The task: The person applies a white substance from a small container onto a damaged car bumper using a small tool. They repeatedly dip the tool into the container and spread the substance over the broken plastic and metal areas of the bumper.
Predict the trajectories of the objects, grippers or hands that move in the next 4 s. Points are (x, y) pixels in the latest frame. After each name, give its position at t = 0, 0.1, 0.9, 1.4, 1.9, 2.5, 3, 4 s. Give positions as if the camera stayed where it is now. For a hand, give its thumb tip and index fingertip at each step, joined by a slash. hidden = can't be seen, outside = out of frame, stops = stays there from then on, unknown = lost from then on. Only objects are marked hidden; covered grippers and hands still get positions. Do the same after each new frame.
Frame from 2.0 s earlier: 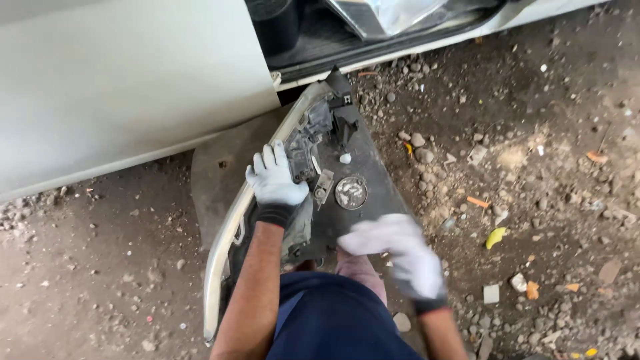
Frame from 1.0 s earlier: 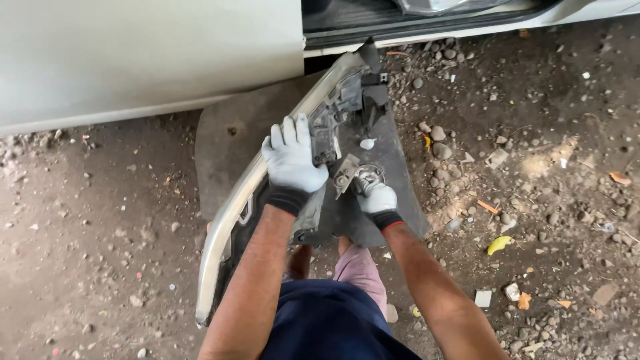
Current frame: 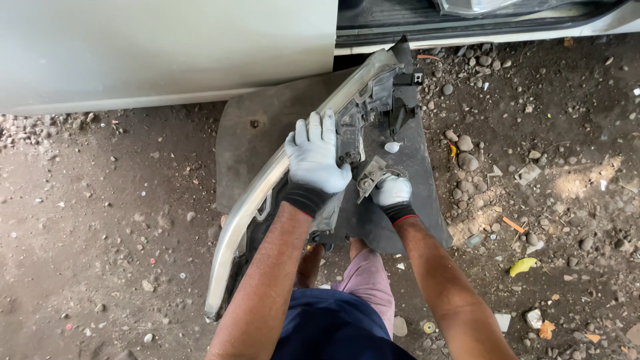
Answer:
right hand: (369, 185)/(377, 183) (371, 186)/(377, 181) (370, 177)/(372, 173) (358, 170)/(361, 164) (358, 170)/(363, 164) (357, 170)/(360, 164) (400, 175)/(399, 167) (395, 156)/(400, 139)

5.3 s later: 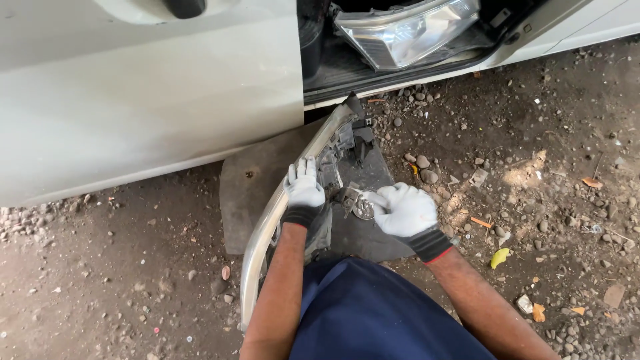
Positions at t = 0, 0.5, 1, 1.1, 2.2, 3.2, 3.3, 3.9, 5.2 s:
small white glue bottle with thin nozzle: (374, 198) (364, 200) (363, 198) (363, 198) (361, 199) (353, 199) stops
right hand: (377, 202)/(383, 202) (364, 205)/(374, 198) (361, 202)/(373, 197) (362, 203)/(373, 198) (361, 206)/(374, 199) (351, 206)/(365, 200) (350, 205)/(363, 199) (354, 206)/(365, 197) (353, 210)/(367, 201)

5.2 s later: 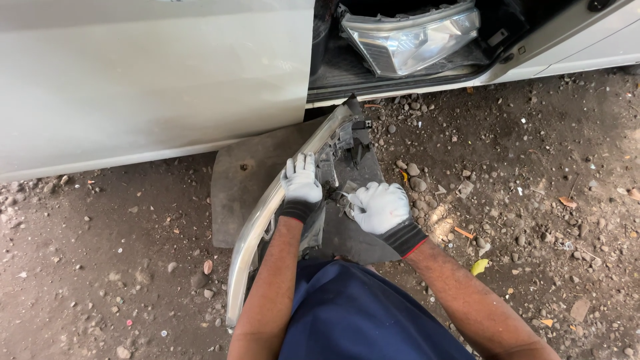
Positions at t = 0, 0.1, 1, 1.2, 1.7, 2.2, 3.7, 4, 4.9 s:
small white glue bottle with thin nozzle: (355, 200) (355, 200) (356, 193) (356, 192) (355, 191) (355, 191) (348, 197) (348, 196) (367, 183)
right hand: (353, 208)/(366, 200) (353, 208)/(368, 200) (353, 199)/(367, 194) (353, 197)/(367, 194) (353, 198)/(368, 193) (352, 197)/(366, 192) (347, 203)/(361, 197) (346, 203)/(360, 197) (366, 189)/(374, 183)

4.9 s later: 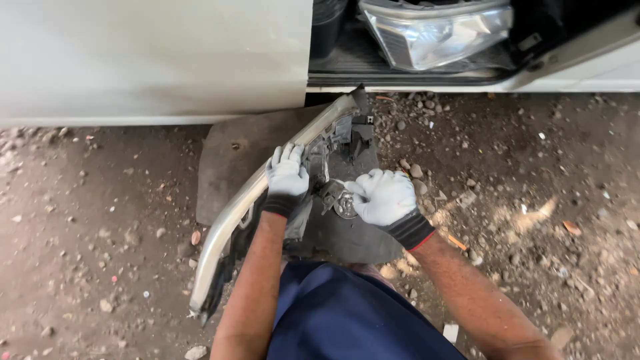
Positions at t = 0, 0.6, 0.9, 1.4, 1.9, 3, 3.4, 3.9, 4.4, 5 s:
large headlight assembly with black plastic housing: (280, 194) (291, 198) (290, 198) (290, 198) (290, 196) (290, 197) (290, 198) (288, 200) (296, 198) (300, 186)
small white glue bottle with thin nozzle: (354, 188) (357, 185) (353, 183) (355, 184) (360, 183) (356, 187) (366, 169) (374, 180) (399, 154) (385, 117)
left hand: (302, 171)/(299, 146) (300, 165)/(298, 156) (302, 165)/(299, 155) (302, 165)/(299, 154) (303, 164)/(300, 153) (304, 165)/(300, 155) (303, 165)/(301, 154) (306, 168)/(294, 152) (303, 173)/(290, 151) (304, 186)/(284, 159)
right hand: (352, 194)/(362, 189) (357, 190)/(366, 185) (354, 189)/(362, 183) (355, 190)/(364, 185) (359, 191)/(365, 184) (356, 194)/(357, 189) (367, 174)/(363, 172) (374, 184)/(374, 185) (396, 161)/(395, 155) (380, 125)/(382, 119)

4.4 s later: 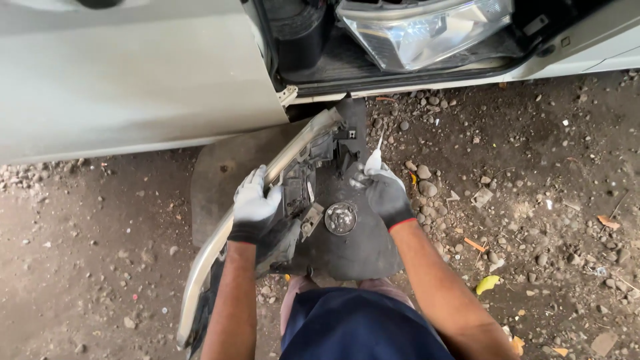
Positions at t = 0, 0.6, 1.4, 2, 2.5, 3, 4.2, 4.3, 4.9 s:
large headlight assembly with black plastic housing: (270, 213) (277, 199) (272, 196) (273, 194) (266, 195) (262, 201) (273, 190) stops
small white glue bottle with thin nozzle: (374, 162) (367, 115) (373, 129) (371, 130) (334, 176) (351, 192) (362, 182) stops
left hand: (276, 187)/(262, 164) (276, 201)/(255, 174) (235, 205)/(210, 196) (254, 228)/(219, 191) (250, 231)/(216, 190) (246, 235)/(214, 194) (256, 228)/(217, 197) stops
right hand: (372, 169)/(371, 163) (364, 125)/(366, 118) (372, 138)/(371, 125) (371, 139)/(372, 131) (344, 183)/(350, 165) (355, 199)/(353, 190) (365, 189)/(366, 177) (366, 197)/(369, 183) (356, 223)/(358, 204)

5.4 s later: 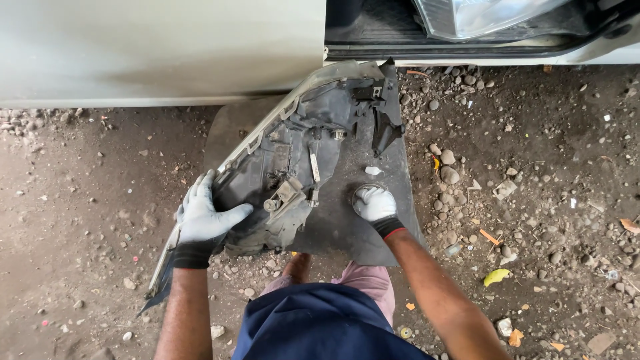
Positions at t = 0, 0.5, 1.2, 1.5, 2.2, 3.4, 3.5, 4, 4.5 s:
large headlight assembly with black plastic housing: (272, 175) (272, 175) (274, 176) (274, 177) (254, 191) (246, 194) stops
right hand: (357, 202)/(360, 198) (360, 201)/(366, 197) (355, 200)/(363, 192) (356, 195)/(363, 195) (304, 168)/(306, 166) (287, 167)/(296, 167) (287, 166)/(294, 167) (291, 164)/(290, 165) (288, 159)/(295, 166)

